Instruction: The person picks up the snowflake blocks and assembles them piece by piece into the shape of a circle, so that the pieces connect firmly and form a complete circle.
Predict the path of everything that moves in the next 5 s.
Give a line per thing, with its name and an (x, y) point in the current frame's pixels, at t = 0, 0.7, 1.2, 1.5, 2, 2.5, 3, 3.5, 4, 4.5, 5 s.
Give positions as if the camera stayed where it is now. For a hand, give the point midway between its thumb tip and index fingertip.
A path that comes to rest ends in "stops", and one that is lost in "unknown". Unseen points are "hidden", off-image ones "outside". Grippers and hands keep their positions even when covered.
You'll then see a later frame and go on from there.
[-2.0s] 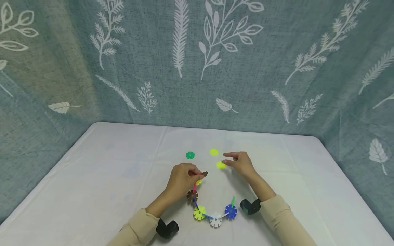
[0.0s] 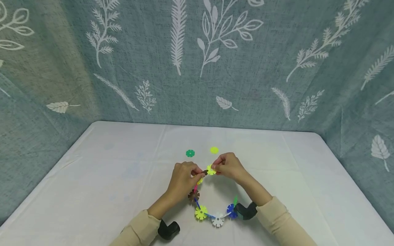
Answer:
multicolored snowflake block chain: (198, 206) (199, 211) (198, 213) (197, 216) (196, 216) (196, 215) (195, 214) (197, 214) (202, 213) (198, 211) (190, 214)
yellow snowflake block: (211, 169) (207, 174) (204, 175) (201, 177) (199, 178) (198, 177) (198, 176) (199, 176) (198, 174) (194, 176) (185, 180)
yellow snowflake block: (214, 150) (214, 150) (214, 150) (214, 150) (213, 152) (215, 154) (208, 172) (205, 174) (203, 172) (198, 172) (191, 173)
left hand: (196, 173) (194, 175) (192, 172) (190, 175) (187, 176) (187, 175) (187, 174) (187, 174) (187, 174) (187, 170) (181, 175)
right hand: (205, 166) (200, 168) (200, 163) (208, 152) (207, 149) (209, 152) (202, 169) (199, 172) (197, 170) (192, 169) (185, 166)

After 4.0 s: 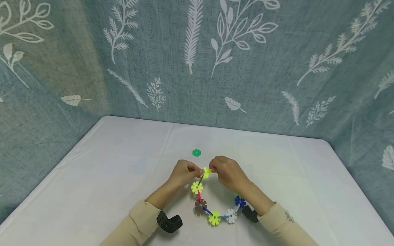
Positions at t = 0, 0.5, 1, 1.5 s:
multicolored snowflake block chain: (208, 212) (205, 209) (196, 212) (191, 215)
yellow snowflake block: (206, 173) (201, 174) (192, 178) (186, 182)
yellow snowflake block: (211, 171) (206, 171) (199, 171) (193, 175)
left hand: (195, 173) (195, 168) (189, 173) (183, 175)
right hand: (204, 168) (199, 168) (192, 164) (191, 150)

